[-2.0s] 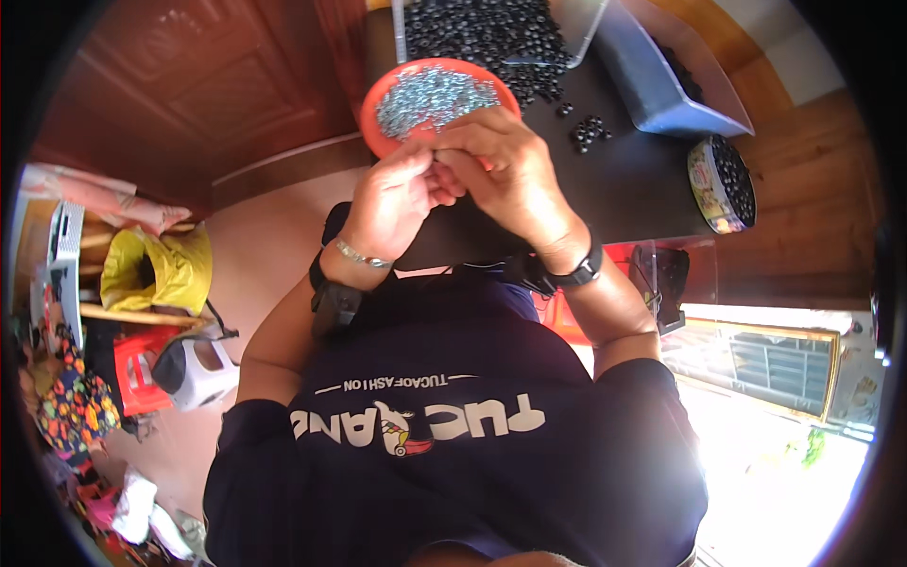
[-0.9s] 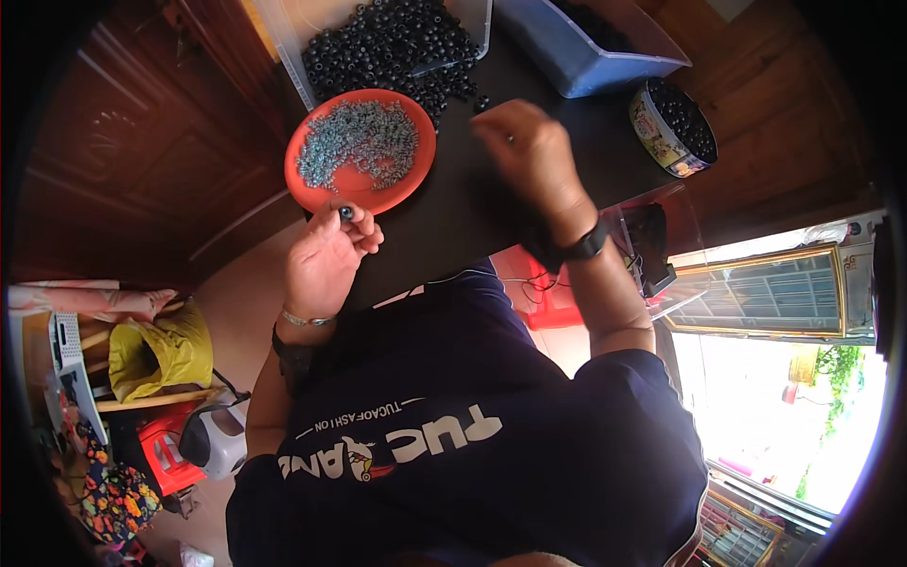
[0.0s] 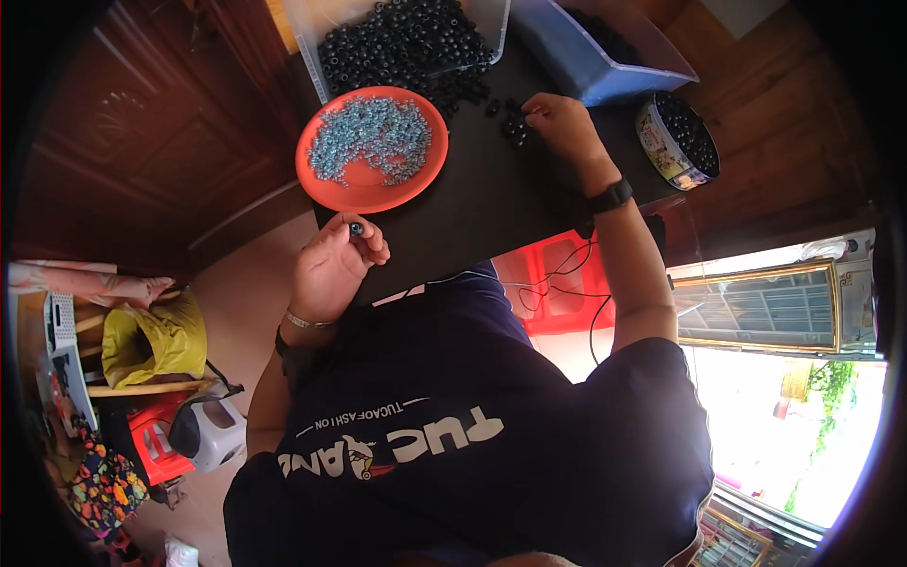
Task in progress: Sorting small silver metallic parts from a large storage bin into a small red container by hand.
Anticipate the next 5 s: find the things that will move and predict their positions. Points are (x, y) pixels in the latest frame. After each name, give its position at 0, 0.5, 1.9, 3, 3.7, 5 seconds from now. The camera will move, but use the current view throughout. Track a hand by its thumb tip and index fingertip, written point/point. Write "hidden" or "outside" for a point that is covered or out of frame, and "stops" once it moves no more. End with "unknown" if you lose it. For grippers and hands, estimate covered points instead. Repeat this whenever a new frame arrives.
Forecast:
black plastic bead: (356, 228) (381, 194) (364, 193) (366, 189) (373, 193) hidden
black plastic cap: hidden (436, 149) (389, 162) (367, 181) (378, 192) hidden
left hand: (340, 226)/(361, 229) (361, 191)/(388, 199) (342, 189)/(371, 198) (346, 186)/(365, 182) (356, 187)/(380, 177) (343, 192)/(367, 198)
right hand: (529, 120)/(524, 111) (445, 148)/(428, 137) (399, 159)/(384, 153) (374, 209)/(362, 179) (372, 206)/(373, 185) (555, 43)/(551, 31)

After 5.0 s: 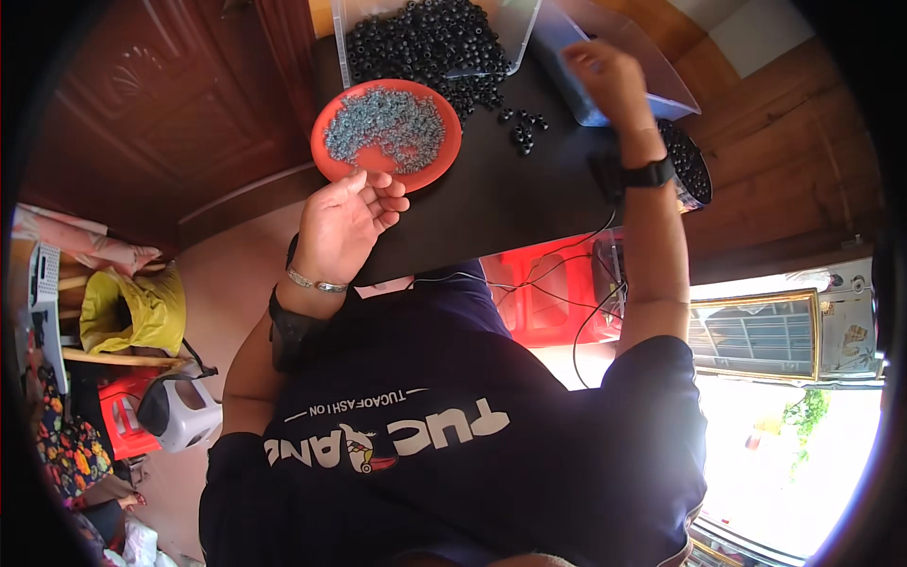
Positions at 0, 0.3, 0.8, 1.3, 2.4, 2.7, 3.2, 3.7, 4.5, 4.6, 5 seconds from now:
black plastic bead: hidden hidden (490, 103) (405, 174) (381, 200) (375, 202) (375, 202) (378, 199) (396, 177) (389, 175) (389, 185)
small silver metal part: hidden hidden hidden hidden hidden hidden hidden (379, 140) (391, 171) hidden hidden
left hand: (358, 171)/(381, 181) (356, 174)/(378, 182) (374, 170)/(402, 179) (388, 171)/(413, 172) (365, 199)/(386, 204) (358, 200)/(382, 204) (359, 199)/(379, 205) (363, 198)/(384, 204) (381, 176)/(401, 182) (377, 180)/(395, 186) (370, 180)/(391, 188)
right hand: (577, 64)/(574, 52) (545, 116)/(540, 108) (503, 116)/(492, 107) (416, 191)/(401, 162) (483, 139)/(482, 128) (528, 114)/(528, 107) (393, 147)/(390, 139) (394, 140)/(387, 136) (403, 174)/(393, 171) (398, 178)/(392, 173) (414, 187)/(407, 170)

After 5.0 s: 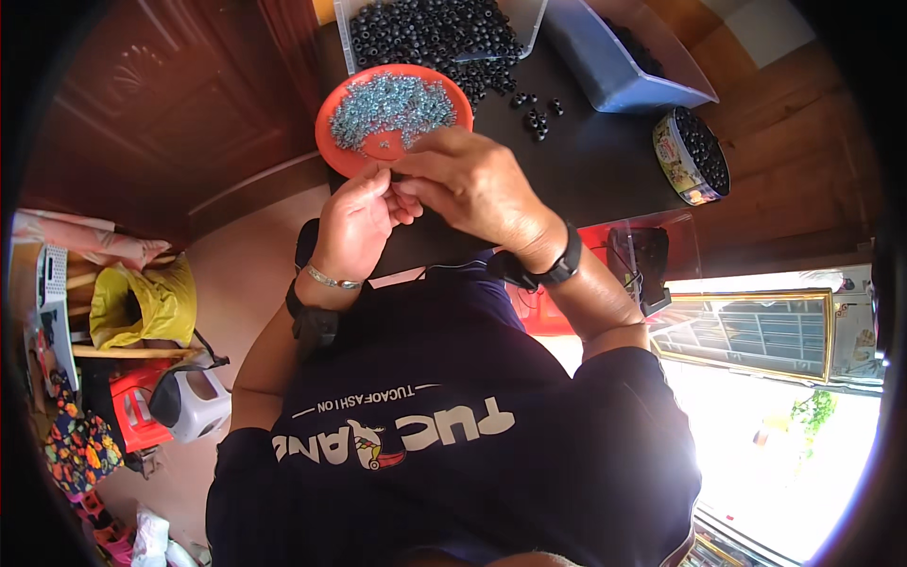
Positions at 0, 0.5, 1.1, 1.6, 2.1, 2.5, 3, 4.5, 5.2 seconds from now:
black plastic bead: (395, 174) (379, 178) (376, 183) (370, 183) (397, 162) (409, 156) (408, 162) hidden hidden
black plastic cap: hidden hidden hidden (523, 100) (453, 122) (419, 143) (410, 154) hidden hidden
left hand: (376, 170)/(398, 177) (360, 175)/(387, 186) (357, 182)/(382, 191) (353, 180)/(378, 191) (376, 158)/(403, 171) (388, 153)/(418, 164) (387, 160)/(418, 172) (386, 167)/(420, 165) (368, 172)/(395, 180)
right hand: (422, 176)/(413, 159) (552, 125)/(548, 111) (527, 114)/(536, 108) (530, 96)/(521, 93) (468, 111)/(444, 114) (434, 132)/(412, 136) (419, 148)/(401, 146) (422, 179)/(424, 162) (548, 110)/(553, 101)

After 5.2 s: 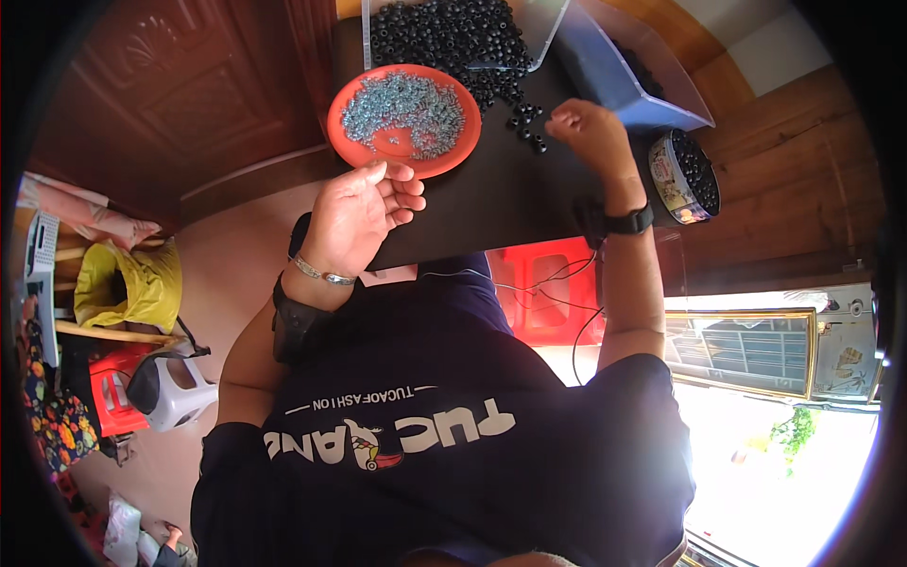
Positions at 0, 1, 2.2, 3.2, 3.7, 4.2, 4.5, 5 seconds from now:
black plastic bead: hidden (419, 170) (377, 179) (390, 161) (413, 168) (391, 186) (392, 185) (422, 155)
black plastic cap: hidden hidden hidden hidden hidden hidden (529, 111) (470, 120)
left hand: (379, 163)/(404, 175) (397, 165)/(423, 163) (359, 174)/(382, 181) (376, 157)/(399, 156) (392, 162)/(416, 166) (373, 179)/(397, 191) (374, 180)/(397, 190) (401, 151)/(428, 166)
right hand: (553, 123)/(558, 115) (416, 188)/(420, 163) (408, 119)/(407, 116) (406, 161)/(399, 148) (440, 172)/(434, 152) (544, 117)/(537, 111) (536, 115)/(532, 105) (480, 121)/(463, 110)

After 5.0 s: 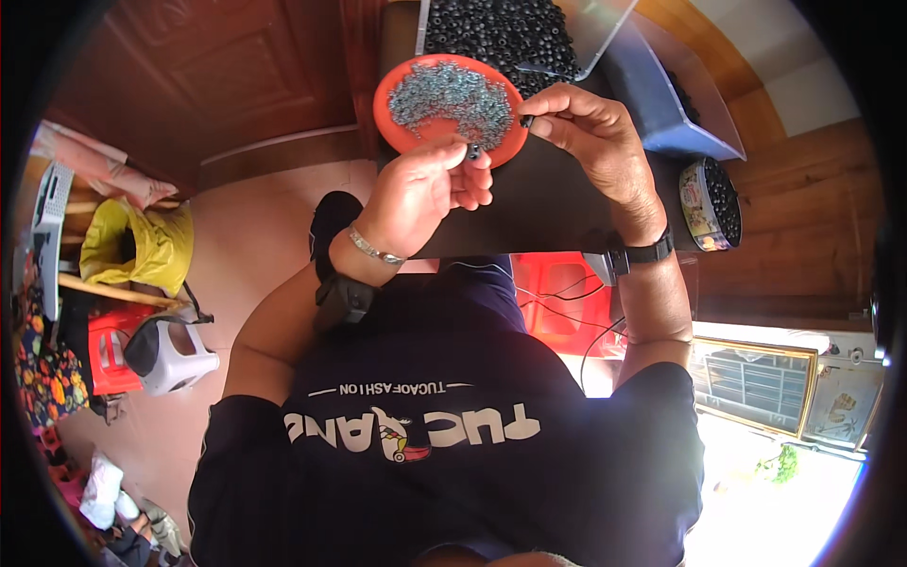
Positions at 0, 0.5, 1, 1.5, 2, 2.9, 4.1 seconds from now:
black plastic bead: (473, 150) (461, 152) (463, 152) (453, 143) (458, 147) hidden (731, 57)
black plastic cap: (526, 122) (472, 145) (467, 151) (457, 138) (464, 148) hidden hidden
left hand: (452, 143)/(477, 161) (443, 145)/(467, 162) (447, 148)/(462, 160) (431, 136)/(453, 137) (442, 132)/(470, 131) (427, 136)/(463, 148) (425, 148)/(448, 166)
right hand: (535, 125)/(520, 111) (486, 148)/(467, 134) (482, 149)/(466, 139) (458, 164)/(452, 128) (457, 164)/(462, 131) (606, 97)/(616, 74) (723, 60)/(734, 49)

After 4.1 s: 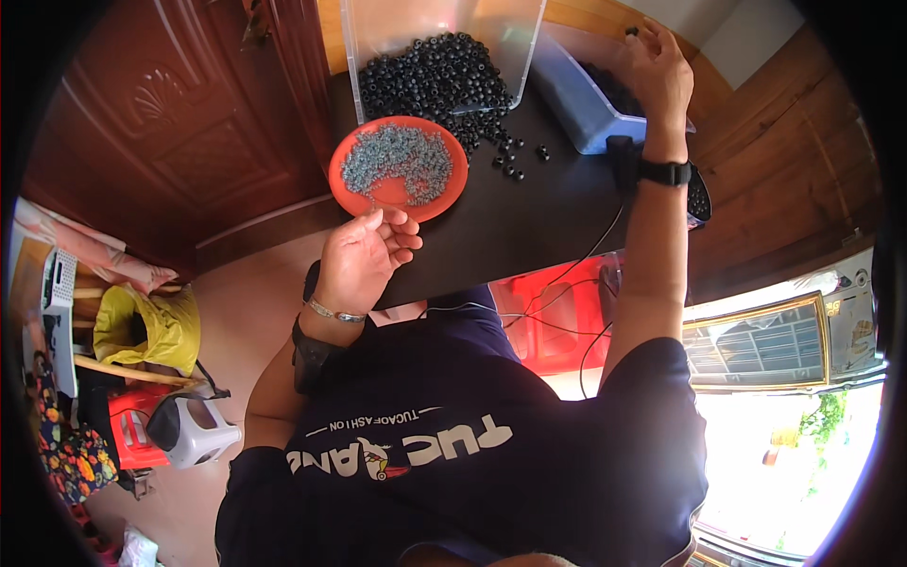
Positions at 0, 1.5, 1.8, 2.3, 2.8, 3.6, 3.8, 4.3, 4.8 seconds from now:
black plastic bead: hidden (403, 208) (397, 212) (397, 224) (388, 177) (372, 153) (353, 169) (324, 202) (320, 211)
left hand: (372, 210)/(395, 221) (384, 206)/(401, 203) (380, 213)/(406, 204) (384, 219)/(403, 227) (380, 170)/(392, 185) (368, 149)/(376, 166) (341, 169)/(357, 178) (310, 203)/(328, 209) (307, 211)/(327, 217)
right hand: (625, 38)/(634, 22) (407, 219)/(403, 198) (404, 223)/(396, 203) (405, 226)/(398, 218) (403, 175)/(400, 166) (431, 149)/(434, 144) (437, 157)/(436, 151) (382, 187)/(373, 183) (379, 192)/(381, 184)

